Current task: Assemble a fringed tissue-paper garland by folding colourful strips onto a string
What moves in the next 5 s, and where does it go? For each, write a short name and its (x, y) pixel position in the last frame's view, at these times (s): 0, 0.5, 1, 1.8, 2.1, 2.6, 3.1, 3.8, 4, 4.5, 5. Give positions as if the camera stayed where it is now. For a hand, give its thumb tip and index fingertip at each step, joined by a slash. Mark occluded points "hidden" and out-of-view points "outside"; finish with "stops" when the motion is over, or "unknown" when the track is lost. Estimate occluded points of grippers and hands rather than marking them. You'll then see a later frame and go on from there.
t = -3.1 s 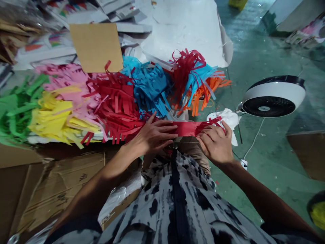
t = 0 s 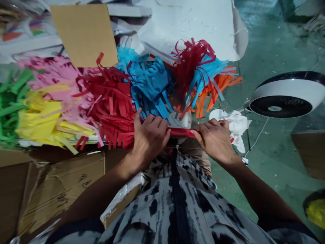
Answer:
red fringed tissue-paper strip: (181, 133) (186, 133) (188, 133) (183, 130) (183, 130) (183, 130) (187, 129) (184, 129) (187, 129) (182, 143) (183, 160)
left hand: (169, 129)/(168, 128) (172, 143)/(184, 138) (177, 138)/(180, 136) (173, 128)/(169, 129) (174, 127)/(175, 124) (163, 133)/(169, 131) (182, 131)/(180, 130) (176, 126)/(175, 124) (178, 135)/(184, 130) (176, 152)/(182, 146) (183, 166)/(184, 160)
right hand: (194, 130)/(200, 133) (196, 142)/(189, 138) (202, 140)/(195, 140) (196, 131)/(197, 132) (194, 131)/(192, 127) (205, 137)/(197, 132) (192, 132)/(191, 130) (195, 128)/(196, 128) (197, 130)/(192, 128) (187, 150)/(182, 145) (195, 156)/(185, 158)

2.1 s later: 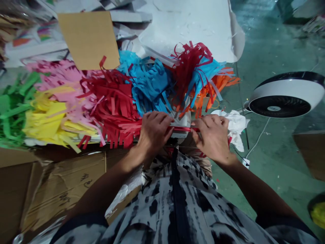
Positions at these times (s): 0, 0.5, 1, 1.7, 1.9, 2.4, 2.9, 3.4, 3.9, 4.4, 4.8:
red fringed tissue-paper strip: (182, 129) (182, 129) (186, 128) (184, 128) (186, 129) (182, 142) (182, 158) (173, 182) (152, 156) (134, 135) (137, 133)
left hand: (173, 127)/(174, 123) (162, 132)/(168, 130) (181, 130)/(180, 129) (175, 126)/(175, 123) (177, 134)/(183, 129) (175, 151)/(181, 145) (182, 163)/(182, 158) (184, 155)/(179, 152) (158, 137)/(155, 138) (136, 108)/(134, 113) (139, 109)/(142, 111)
right hand: (193, 130)/(191, 126) (204, 136)/(196, 131) (191, 131)/(190, 130) (194, 127)/(195, 127) (195, 129)/(191, 128) (186, 148)/(181, 144) (194, 154)/(184, 155) (182, 141)/(180, 143) (164, 135)/(160, 124) (143, 41)/(144, 48) (162, 50)/(163, 52)

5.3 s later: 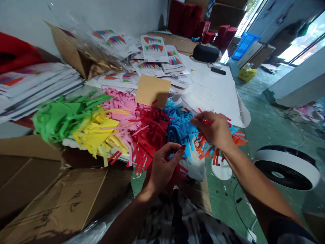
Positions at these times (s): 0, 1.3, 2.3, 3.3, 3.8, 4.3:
red fringed tissue-paper strip: (177, 173) (199, 192) (205, 193) (209, 190) (209, 178) (237, 112)
left hand: (184, 150)/(183, 151) (211, 186)/(210, 185) (217, 186)/(216, 186) (219, 180)/(217, 181) (213, 179)/(212, 180) (186, 166)/(189, 159)
right hand: (190, 119)/(192, 122) (212, 190)/(215, 192) (223, 188)/(220, 182) (225, 183)/(221, 176) (227, 180)/(223, 174) (254, 132)/(257, 116)

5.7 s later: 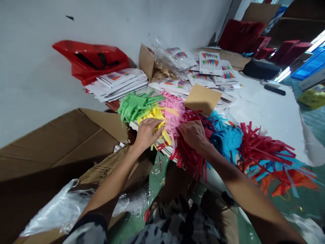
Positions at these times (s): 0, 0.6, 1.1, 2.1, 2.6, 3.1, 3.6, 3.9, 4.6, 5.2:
pink fringed tissue-paper strip: (173, 114) (173, 114) (173, 113) (174, 122) (171, 121) (175, 122) (179, 125) (174, 121) (174, 123) (177, 117)
left hand: (164, 128)/(163, 122) (155, 124)/(157, 121) (163, 114)/(164, 115) (159, 117)/(162, 114) (166, 123)/(165, 112) (171, 123)/(170, 116) (172, 128)/(173, 121) (171, 129)/(171, 121) (165, 126)/(165, 120) (166, 122)/(167, 118)
right hand: (181, 128)/(182, 131) (175, 120)/(175, 119) (184, 115)/(181, 113) (189, 127)/(184, 121) (252, 185)/(245, 174) (297, 224)/(299, 231) (232, 161)/(234, 161) (176, 127)/(178, 124) (182, 120)/(181, 122) (188, 103)/(187, 106)

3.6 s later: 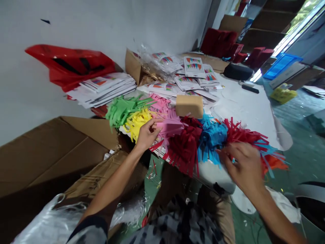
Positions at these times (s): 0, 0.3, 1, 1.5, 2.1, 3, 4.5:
pink fringed tissue-paper strip: (170, 125) (164, 122) (164, 124) (167, 118) (183, 136) (229, 189) (214, 169)
left hand: (163, 128)/(163, 121) (162, 129)/(162, 122) (156, 127)/(156, 122) (157, 123)/(158, 119) (158, 126)/(157, 117) (250, 180)/(246, 175) (215, 197)/(228, 180)
right hand: (219, 152)/(220, 153) (167, 128)/(168, 125) (172, 120)/(171, 122) (176, 104)/(175, 106) unknown

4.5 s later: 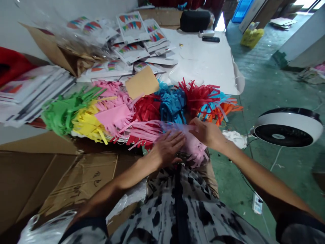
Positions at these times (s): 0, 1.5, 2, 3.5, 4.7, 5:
pink fringed tissue-paper strip: (178, 136) (184, 139) (184, 139) (189, 139) (184, 138) (184, 138)
left hand: (181, 158)/(187, 140) (179, 144)/(182, 134) (188, 157)/(191, 146) (178, 152)/(182, 144) (180, 145)/(181, 142) (178, 144)/(180, 143)
right hand: (191, 132)/(190, 125) (193, 137)/(195, 138) (225, 136)/(218, 127) (202, 149)/(200, 148) (190, 145)/(187, 143) (191, 144)/(189, 143)

